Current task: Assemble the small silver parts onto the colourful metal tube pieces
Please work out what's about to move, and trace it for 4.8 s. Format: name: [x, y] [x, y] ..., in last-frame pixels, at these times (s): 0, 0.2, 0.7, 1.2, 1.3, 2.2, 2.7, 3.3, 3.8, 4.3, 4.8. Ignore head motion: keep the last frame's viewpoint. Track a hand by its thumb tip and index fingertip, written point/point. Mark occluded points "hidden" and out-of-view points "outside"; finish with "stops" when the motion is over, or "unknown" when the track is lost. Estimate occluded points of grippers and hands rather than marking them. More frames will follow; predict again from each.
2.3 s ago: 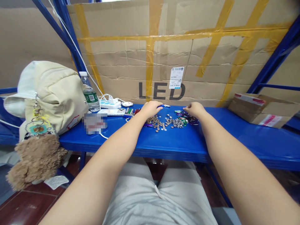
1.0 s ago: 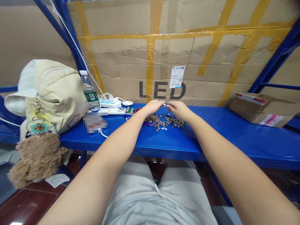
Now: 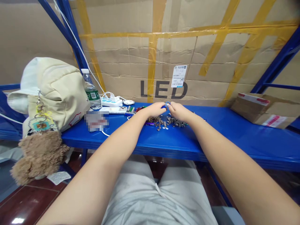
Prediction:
red metal tube: hidden hidden hidden hidden hidden [156, 105] [156, 107] [151, 111] [161, 106] stops
left hand: [166, 109]/[167, 110] [165, 107]/[166, 108] [158, 100]/[156, 98] [147, 115]/[142, 113] [147, 115]/[143, 114] [156, 103]/[158, 97] [157, 110]/[159, 108] [151, 112]/[150, 112] [161, 110]/[165, 108] [162, 111]/[166, 109] [159, 109]/[164, 108]
right hand: [167, 105]/[168, 110] [167, 106]/[168, 110] [171, 105]/[172, 108] [167, 114]/[168, 114] [166, 117]/[166, 117] [162, 119]/[162, 120] [163, 119]/[163, 121] [165, 112]/[164, 112] [169, 107]/[168, 107] [167, 108]/[166, 107] [170, 113]/[167, 113]

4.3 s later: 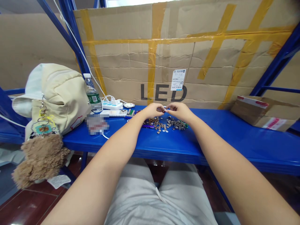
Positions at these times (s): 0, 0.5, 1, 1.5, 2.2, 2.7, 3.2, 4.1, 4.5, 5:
red metal tube: [161, 109] [160, 110] [160, 111] [160, 111] [162, 110] [160, 112] [162, 112] [162, 111] [162, 118] [164, 118]
silver button cell: hidden hidden hidden [164, 122] [165, 111] hidden hidden hidden hidden hidden
silver button cell: hidden hidden hidden hidden hidden [166, 127] [165, 114] [167, 111] hidden hidden
left hand: [162, 114]/[165, 112] [159, 112]/[164, 111] [159, 114]/[164, 112] [159, 115]/[163, 113] [162, 115]/[166, 112] [161, 115]/[165, 112] [161, 116]/[166, 113] [163, 116]/[167, 113] [162, 118]/[165, 118] [166, 122]/[167, 120]
right hand: [167, 111]/[165, 110] [169, 116]/[167, 116] [167, 126]/[164, 126] [167, 122]/[165, 123] [167, 112]/[165, 110] [169, 128]/[167, 128] [168, 116]/[166, 117] [169, 111]/[168, 111] [168, 114]/[169, 115] [169, 114]/[170, 117]

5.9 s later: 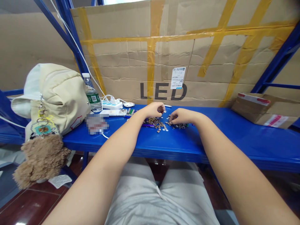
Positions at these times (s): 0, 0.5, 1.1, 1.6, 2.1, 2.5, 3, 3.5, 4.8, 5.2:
red metal tube: [162, 110] [161, 111] [162, 110] [161, 111] [162, 112] [162, 112] [162, 112] [162, 111] [135, 87] [150, 91]
silver button cell: [169, 122] [167, 115] [165, 108] hidden hidden hidden hidden hidden hidden hidden
left hand: [159, 115]/[164, 112] [159, 116]/[164, 112] [161, 116]/[165, 112] [160, 116]/[164, 113] [160, 117]/[164, 113] [160, 117]/[164, 113] [160, 117]/[164, 113] [160, 117]/[165, 113] [135, 95]/[138, 88] [150, 98]/[153, 91]
right hand: [172, 124]/[170, 124] [170, 118]/[169, 119] [168, 111]/[166, 110] [173, 120]/[175, 121] [172, 121]/[170, 122] [169, 119]/[165, 120] [170, 117]/[168, 119] [166, 116]/[169, 118] unknown

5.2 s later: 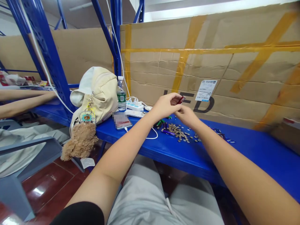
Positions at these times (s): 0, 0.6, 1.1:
red metal tube: [181, 100] [181, 113] [184, 112]
left hand: [179, 106]/[183, 101] [184, 116]/[186, 114] [184, 114]/[187, 112]

